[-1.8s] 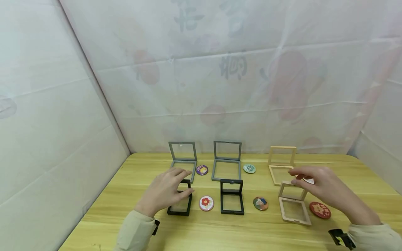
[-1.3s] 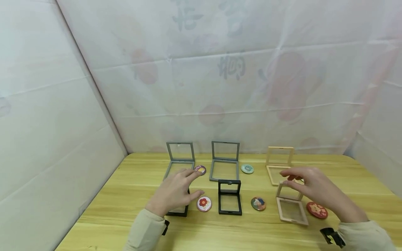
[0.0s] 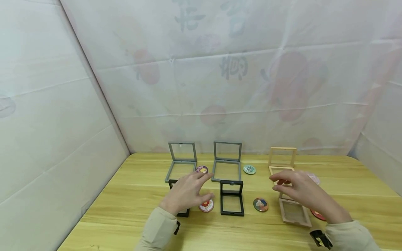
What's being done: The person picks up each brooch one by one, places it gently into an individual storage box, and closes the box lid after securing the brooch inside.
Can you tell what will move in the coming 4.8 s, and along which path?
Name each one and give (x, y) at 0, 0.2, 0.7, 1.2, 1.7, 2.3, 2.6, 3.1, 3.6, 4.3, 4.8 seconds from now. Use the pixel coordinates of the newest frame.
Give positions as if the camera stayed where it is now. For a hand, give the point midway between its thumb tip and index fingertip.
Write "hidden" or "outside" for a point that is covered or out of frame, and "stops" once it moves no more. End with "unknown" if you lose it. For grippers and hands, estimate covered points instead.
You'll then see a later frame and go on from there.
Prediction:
left hand: (217, 188) (219, 189) (223, 189) (225, 192) (229, 195) (231, 199) stops
right hand: (276, 186) (275, 186) (271, 187) (267, 189) (265, 190) (264, 190) (264, 190) (262, 191) (262, 192) (257, 197) (257, 199)

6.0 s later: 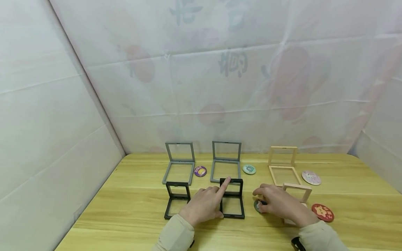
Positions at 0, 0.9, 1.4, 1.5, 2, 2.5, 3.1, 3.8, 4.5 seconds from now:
green, orange and navy round brooch: (261, 206) (260, 205) (261, 205) (262, 206) (258, 204) (258, 201) (252, 198) (252, 197) (249, 198)

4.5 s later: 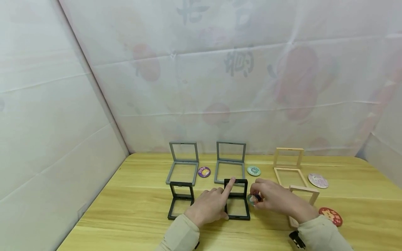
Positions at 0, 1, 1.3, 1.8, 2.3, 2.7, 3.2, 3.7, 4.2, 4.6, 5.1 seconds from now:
green, orange and navy round brooch: (254, 200) (249, 203) (247, 204) (245, 205) (243, 205) (242, 206) (240, 206) (239, 206) stops
right hand: (257, 205) (251, 209) (251, 209) (249, 210) (247, 211) (246, 212) (244, 213) (242, 214) stops

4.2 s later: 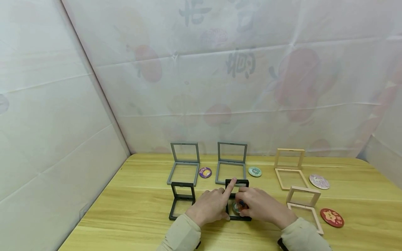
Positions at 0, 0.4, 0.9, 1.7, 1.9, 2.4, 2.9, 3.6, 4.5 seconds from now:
left hand: (237, 202) (238, 202) (237, 202) (238, 202) (238, 202) (238, 202) (238, 202) (236, 192) (230, 187)
right hand: (242, 215) (241, 215) (241, 216) (241, 216) (241, 216) (241, 215) (241, 215) (254, 191) (256, 185)

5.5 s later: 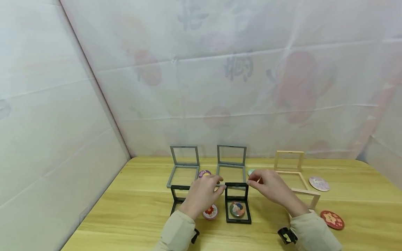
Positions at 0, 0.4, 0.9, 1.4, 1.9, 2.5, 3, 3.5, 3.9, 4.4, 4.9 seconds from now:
left hand: (227, 186) (229, 186) (231, 187) (231, 187) (232, 191) (233, 190) (232, 195) (234, 194) (234, 195) (234, 198) (234, 201)
right hand: (251, 186) (249, 185) (247, 187) (245, 188) (245, 189) (247, 192) (247, 194) (247, 195) (247, 197) (248, 199) (248, 201)

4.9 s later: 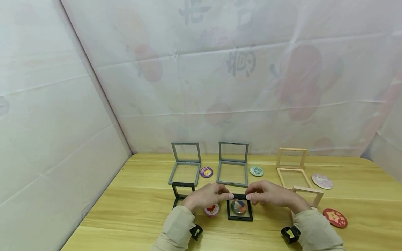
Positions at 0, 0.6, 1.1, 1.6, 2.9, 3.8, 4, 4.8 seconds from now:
left hand: (235, 199) (235, 200) (235, 202) (234, 203) (234, 207) (235, 209) stops
right hand: (250, 198) (249, 200) (249, 203) (249, 204) (250, 207) (250, 209) stops

